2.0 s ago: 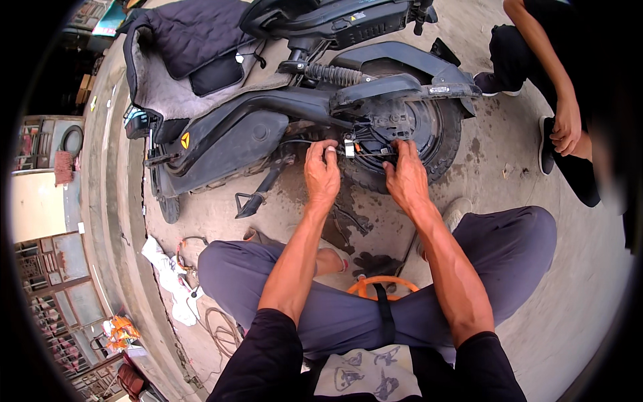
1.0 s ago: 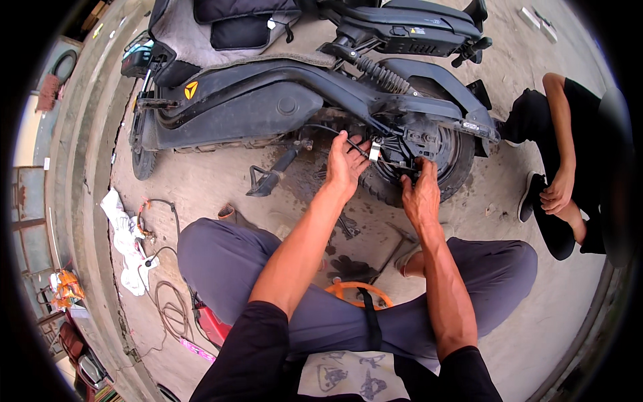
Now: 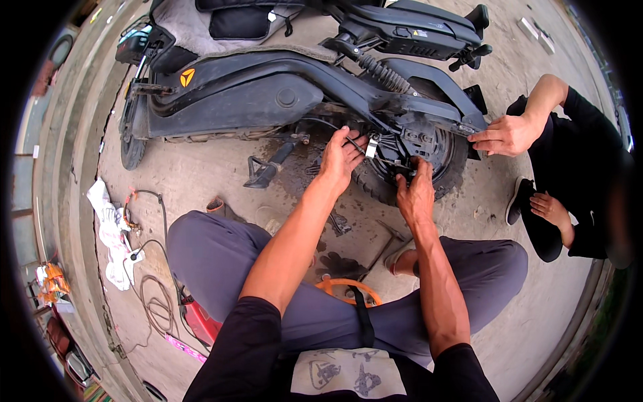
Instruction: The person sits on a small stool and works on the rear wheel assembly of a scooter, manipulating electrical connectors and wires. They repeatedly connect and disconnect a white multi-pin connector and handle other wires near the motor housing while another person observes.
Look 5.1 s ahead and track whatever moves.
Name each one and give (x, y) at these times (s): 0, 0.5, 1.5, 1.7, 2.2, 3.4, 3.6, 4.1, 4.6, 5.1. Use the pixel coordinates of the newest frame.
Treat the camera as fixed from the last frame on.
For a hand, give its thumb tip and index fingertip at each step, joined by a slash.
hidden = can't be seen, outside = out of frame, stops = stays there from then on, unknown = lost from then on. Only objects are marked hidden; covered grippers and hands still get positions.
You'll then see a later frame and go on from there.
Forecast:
right hand: (403, 175)/(416, 159) (403, 176)/(414, 159) (400, 203)/(418, 174) (398, 226)/(417, 198) (392, 244)/(411, 215) (376, 241)/(392, 213) (376, 239)/(392, 213) (373, 240)/(391, 212) (373, 236)/(390, 209) (372, 233)/(389, 207)

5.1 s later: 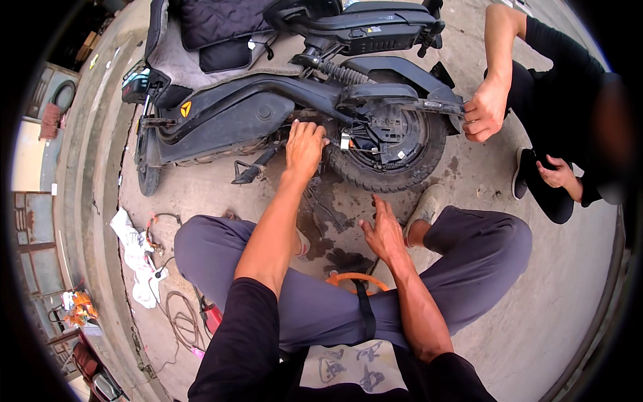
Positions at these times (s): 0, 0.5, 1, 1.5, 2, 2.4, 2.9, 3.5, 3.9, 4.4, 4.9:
left hand: (325, 140)/(321, 130) (330, 146)/(324, 142) (333, 146)/(327, 144) (341, 149)/(340, 139) (366, 159)/(363, 158) (367, 158)/(366, 157) (367, 158)/(365, 155) (348, 230)/(353, 224) (323, 238)/(325, 228) (333, 232)/(336, 217) (347, 279)/(354, 272)
right hand: (365, 222)/(377, 195) (367, 221)/(378, 193) (366, 220)/(377, 193) (382, 188)/(398, 168) (382, 168)/(385, 168) (374, 170)/(376, 176) (373, 168)/(375, 177) (396, 165)/(403, 150) (390, 172)/(389, 153) (395, 180)/(390, 161) (378, 193)/(373, 174)

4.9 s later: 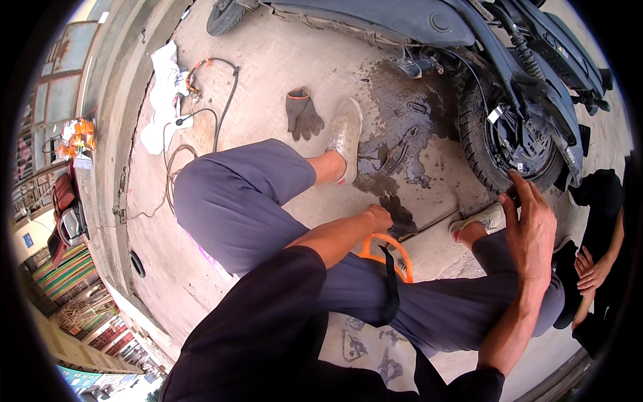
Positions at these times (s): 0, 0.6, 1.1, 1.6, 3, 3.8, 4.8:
black cable with white connector: (494, 116) (494, 116) (494, 116) (494, 116) (494, 116) (475, 108) (478, 111)
dark work glove: (399, 216) (394, 224) (381, 224) hidden hidden hidden hidden
left hand: (376, 227)/(385, 224) (386, 221)/(388, 216) (371, 224)/(387, 211) (379, 162)/(370, 154) (478, 159)/(473, 155) (480, 130)/(479, 133) (478, 138)/(476, 141)
right hand: (506, 194)/(513, 173) (495, 192)/(501, 172) (512, 200)/(521, 181) (530, 239)/(541, 222) (544, 203)/(548, 203) (499, 193)/(501, 189) (480, 165)/(475, 165)

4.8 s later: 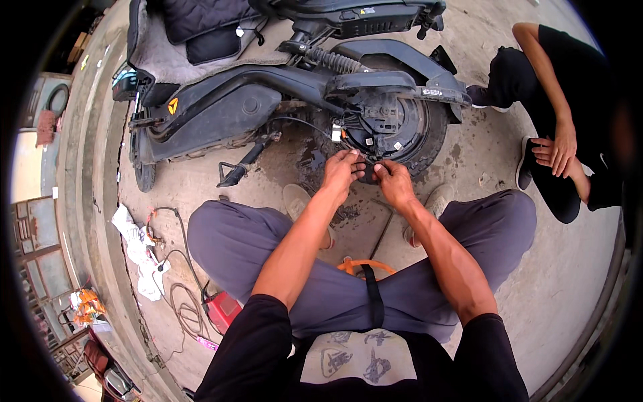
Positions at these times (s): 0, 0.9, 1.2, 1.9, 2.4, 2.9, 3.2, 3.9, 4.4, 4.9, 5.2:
left hand: (356, 150)/(358, 153) (345, 140)/(344, 146) (345, 140)/(344, 146) (357, 148)/(359, 156) (363, 153)/(366, 160) (364, 157)/(363, 165) (367, 156)/(363, 166) (366, 157)/(364, 163) (372, 159)/(373, 160) stops
right hand: (375, 168)/(374, 171) (376, 162)/(374, 166) (376, 161)/(374, 165) (367, 165)/(364, 175) (369, 164)/(366, 173) (367, 170)/(365, 179) (384, 166)/(388, 160) (376, 164)/(383, 161) (382, 161)/(388, 157) stops

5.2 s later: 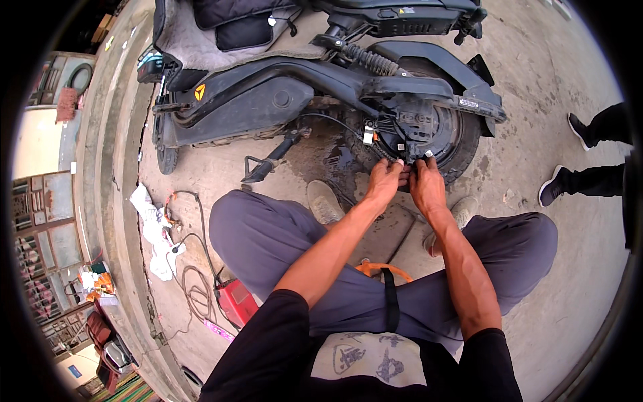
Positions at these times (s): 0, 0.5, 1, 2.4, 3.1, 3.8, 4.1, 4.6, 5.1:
right hand: (415, 171)/(417, 165) (427, 166)/(432, 162) (449, 146)/(454, 147) (407, 168)/(406, 175) (407, 166)/(408, 174) (405, 168)/(406, 177) (405, 168)/(407, 176) (402, 169)/(404, 177) (451, 155)/(455, 146)

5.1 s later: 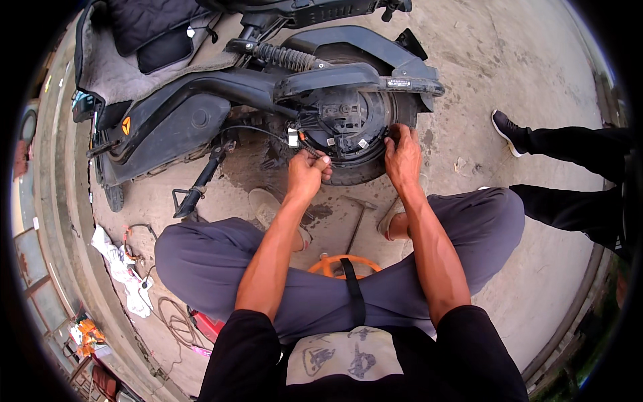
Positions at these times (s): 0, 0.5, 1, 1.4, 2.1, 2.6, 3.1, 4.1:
left hand: (327, 156)/(325, 156) (329, 157)/(327, 157) (332, 157)/(328, 156) (334, 157)/(331, 156) (343, 163)/(341, 149) (339, 159)/(334, 151) (330, 163)/(328, 156) (332, 161)/(329, 156)
right hand: (388, 138)/(392, 128) (387, 136)/(393, 130) (350, 155)/(357, 149) (348, 154)/(355, 149) (345, 152)/(347, 150) (342, 158)/(345, 152) (337, 161)/(335, 154) (337, 156)/(331, 160)

